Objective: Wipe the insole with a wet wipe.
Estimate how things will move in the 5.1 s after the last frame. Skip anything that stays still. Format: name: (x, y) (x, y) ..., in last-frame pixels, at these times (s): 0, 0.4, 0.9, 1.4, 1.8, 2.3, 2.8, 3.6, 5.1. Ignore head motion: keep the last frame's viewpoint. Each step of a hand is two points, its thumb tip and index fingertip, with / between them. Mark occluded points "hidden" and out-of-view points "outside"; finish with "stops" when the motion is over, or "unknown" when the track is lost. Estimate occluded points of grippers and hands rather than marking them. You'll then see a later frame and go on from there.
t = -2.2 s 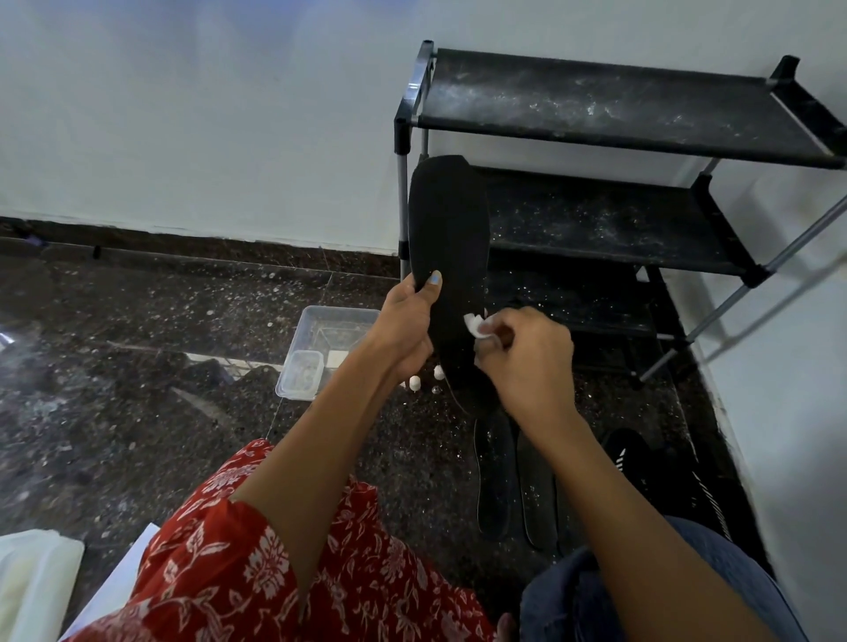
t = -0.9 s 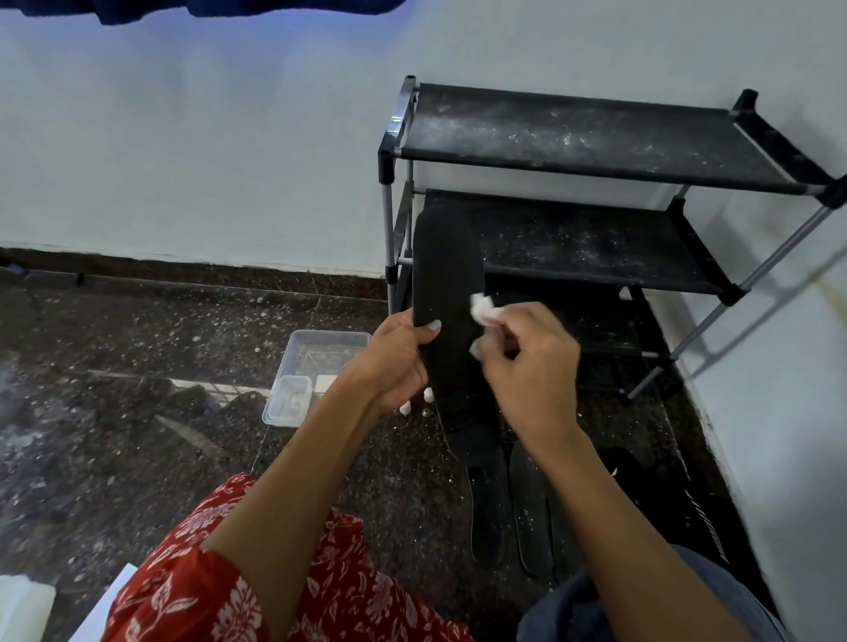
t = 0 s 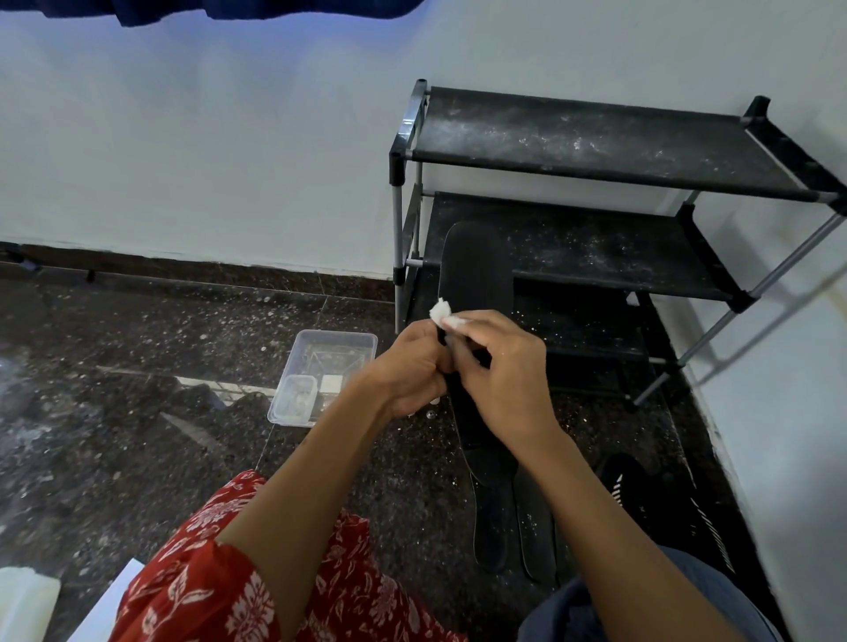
black insole: (482, 347) (478, 347) (474, 350) (468, 338) (468, 330) (458, 320) (456, 296) (451, 287) (450, 278)
white wet wipe: (442, 315) (440, 322) (489, 316) (476, 318) (492, 328) (482, 332) (472, 355) (441, 391) (471, 346)
left hand: (450, 374)/(481, 351) (449, 378)/(489, 345) (451, 379)/(492, 336) (460, 326)/(484, 322) (449, 300)/(476, 310) (456, 306)/(476, 309) (452, 306)/(468, 305) (446, 299)/(466, 297) (450, 297)/(474, 295)
right hand: (455, 337)/(447, 316) (455, 332)/(449, 312) (497, 319)/(491, 301) (481, 336)/(474, 314) (497, 342)/(494, 324) (493, 349)/(484, 333) (485, 371)/(477, 359) (450, 398)/(440, 384) (483, 356)/(472, 340)

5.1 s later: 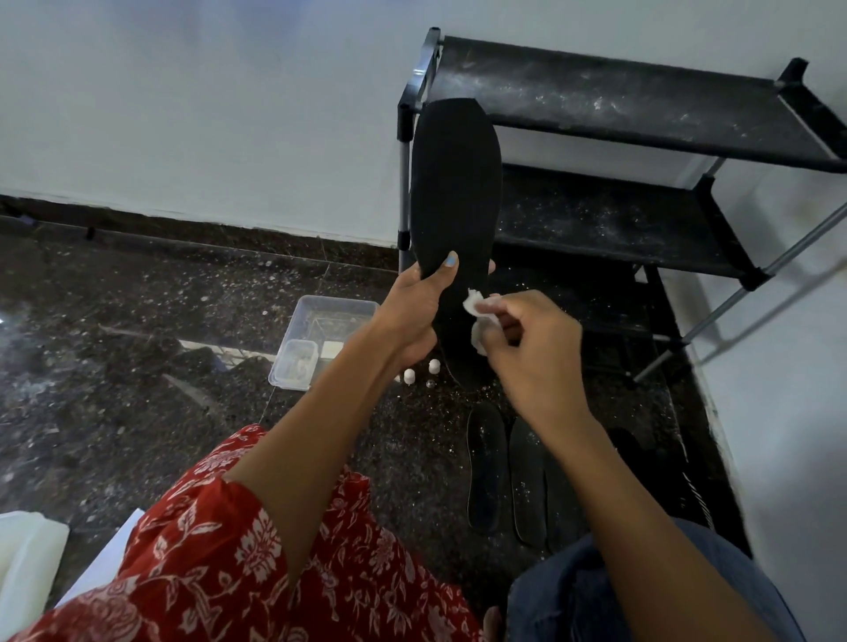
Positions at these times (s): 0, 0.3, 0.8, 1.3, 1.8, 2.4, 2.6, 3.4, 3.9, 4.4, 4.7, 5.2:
black insole: (457, 238) (456, 239) (456, 244) (459, 244) (448, 235) (452, 239) (453, 239) (452, 238) (446, 237) (438, 228) (442, 231) (450, 240)
white wet wipe: (475, 308) (477, 308) (447, 326) (474, 295) (469, 328) (455, 325) (447, 317) (483, 303) (448, 335) (473, 344) (494, 300) (441, 318)
left hand: (455, 258)/(480, 258) (452, 258)/(476, 259) (451, 258)/(473, 261) (456, 260)/(478, 263) (446, 252)/(474, 258) (448, 255)/(474, 258) (449, 253)/(472, 256) (450, 255)/(475, 258) (445, 252)/(466, 253) (437, 246)/(460, 242) (441, 249)/(462, 246) (449, 256)/(470, 257)
right hand: (487, 319)/(476, 302) (488, 324)/(480, 307) (461, 342)/(448, 327) (482, 312)/(471, 297) (485, 330)/(475, 323) (476, 331)/(460, 319) (464, 330)/(449, 317) (494, 315)/(485, 300) (463, 348)/(452, 337) (481, 349)/(475, 343) (501, 312)/(494, 300) (451, 330)/(441, 319)

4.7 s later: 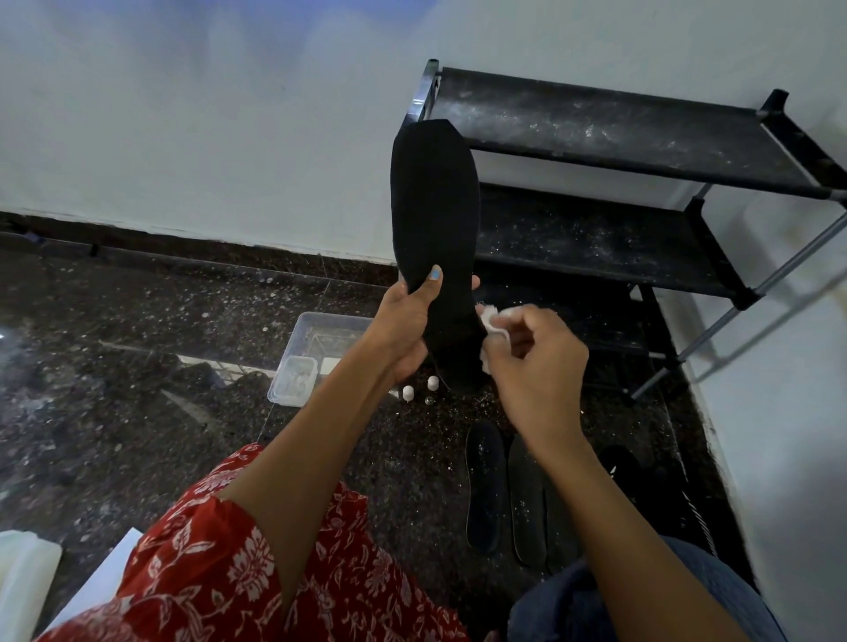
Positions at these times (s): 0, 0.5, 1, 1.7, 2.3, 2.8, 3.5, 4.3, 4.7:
black insole: (441, 254) (449, 263) (455, 265) (476, 279) (484, 324) (486, 345) (485, 355) (486, 332) (488, 343)
white wet wipe: (491, 322) (440, 339) (465, 318) (488, 295) (482, 289) (484, 284) (493, 297) stops
left hand: (440, 272)/(461, 268) (448, 279)/(468, 279) (452, 281)/(477, 282) (476, 299)/(498, 304) (497, 343)/(510, 319) (502, 357)/(521, 332) (502, 357)/(520, 323) (499, 351)/(514, 320) (499, 359)/(515, 330)
right hand: (498, 333)/(492, 322) (450, 351)/(440, 340) (483, 326)/(473, 315) (503, 308)/(498, 301) (497, 303)/(492, 291) (493, 300)/(490, 288) (499, 313)/(496, 292) (504, 315)/(497, 300) (503, 312)/(499, 299)

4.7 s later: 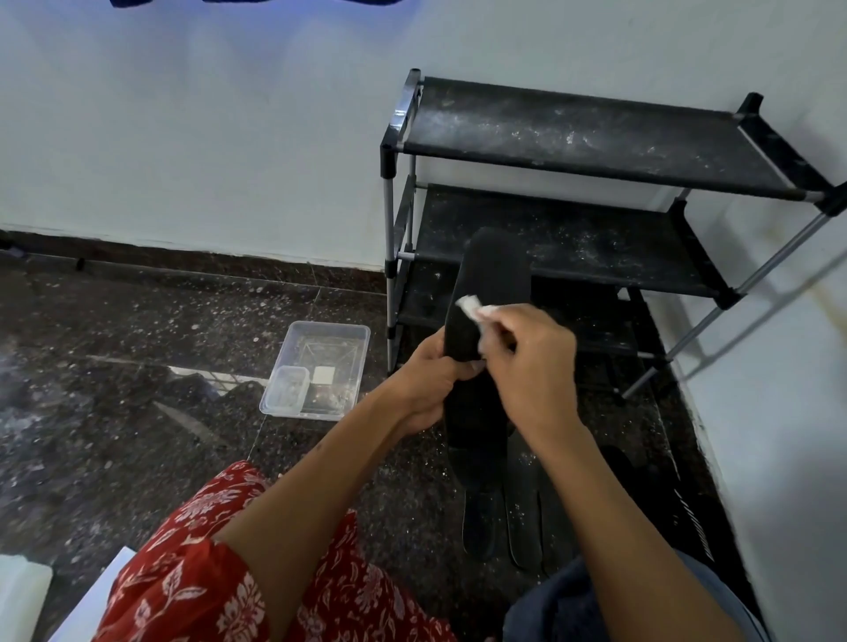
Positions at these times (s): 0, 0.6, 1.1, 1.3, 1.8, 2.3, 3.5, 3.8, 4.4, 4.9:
black insole: (474, 352) (474, 347) (476, 350) (479, 349) (479, 384) (484, 349) (460, 327) (456, 321) (462, 320) (453, 314)
white wet wipe: (471, 308) (478, 310) (480, 310) (490, 304) (444, 314) (502, 299) (455, 365) (449, 387) (453, 360) (447, 406)
left hand: (485, 368)/(500, 339) (488, 362)/(500, 329) (489, 366)/(504, 334) (491, 367)/(505, 335) (485, 362)/(506, 344) (491, 363)/(502, 326) (452, 307)/(471, 303) (444, 300)/(461, 298) (451, 305)/(474, 306) (439, 297)/(469, 302)
right hand: (488, 322)/(483, 309) (490, 321)/(487, 304) (494, 323)/(488, 307) (502, 315)/(496, 300) (464, 324)/(457, 308) (515, 304)/(511, 289) (474, 387)/(460, 367) (461, 407)/(451, 391) (466, 378)/(459, 363) (433, 394)/(433, 384)

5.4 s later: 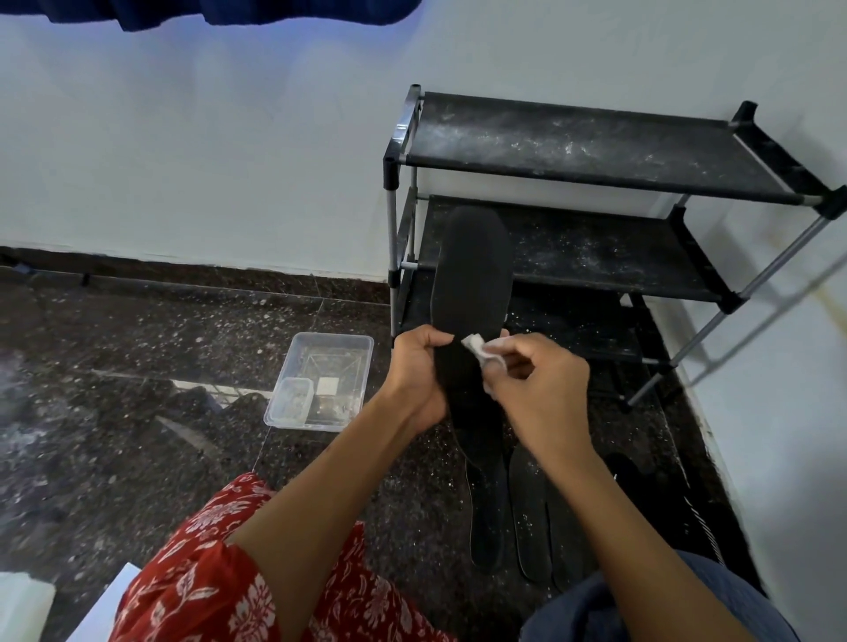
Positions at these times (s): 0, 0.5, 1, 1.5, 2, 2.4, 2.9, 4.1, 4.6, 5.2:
black insole: (470, 328) (467, 331) (497, 362) (508, 366) (505, 359) (480, 347) (460, 324) (434, 503) (436, 485) (432, 481)
white wet wipe: (478, 349) (446, 392) (451, 319) (504, 309) (528, 315) (487, 350) (476, 391) (440, 535) (438, 517) (478, 489)
left hand: (453, 340)/(497, 335) (444, 328)/(482, 328) (494, 357)/(519, 343) (506, 364)/(529, 332) (498, 357)/(516, 322) (477, 333)/(494, 316) (446, 316)/(459, 298) (419, 517)/(422, 508) (419, 504)/(413, 497) (439, 497)/(426, 493)
right hand: (488, 367)/(481, 348) (454, 399)/(446, 390) (469, 337)/(464, 320) (516, 314)/(514, 303) (542, 325)/(537, 311) (491, 374)/(485, 347) (486, 409)/(476, 393) (440, 527)/(439, 527) (439, 509)/(437, 509) (484, 484)/(485, 482)

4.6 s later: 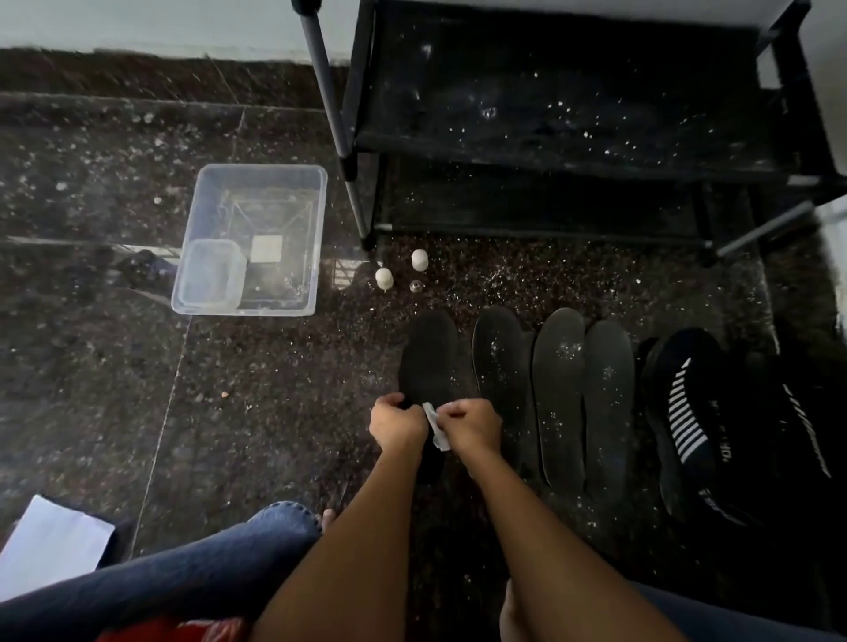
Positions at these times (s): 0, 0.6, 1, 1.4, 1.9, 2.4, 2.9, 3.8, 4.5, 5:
black insole: (430, 390) (425, 386) (423, 412) stops
white wet wipe: (435, 426) (490, 387) (513, 402) (500, 407) (528, 320) hidden outside hidden hidden hidden
black insole: (504, 388) (504, 388) (488, 375) (489, 383) (488, 287) (522, 93) (577, 217) (652, 263) (639, 275) (633, 279)
left hand: (408, 411)/(400, 399) (436, 401)/(418, 393) (469, 375)/(471, 393) (466, 373)/(474, 407) (470, 247)/(472, 287) unknown
right hand: (437, 417)/(434, 416) (500, 382)/(500, 376) (522, 401)/(520, 397) (509, 415)/(504, 409) (533, 306)/(531, 302) unknown

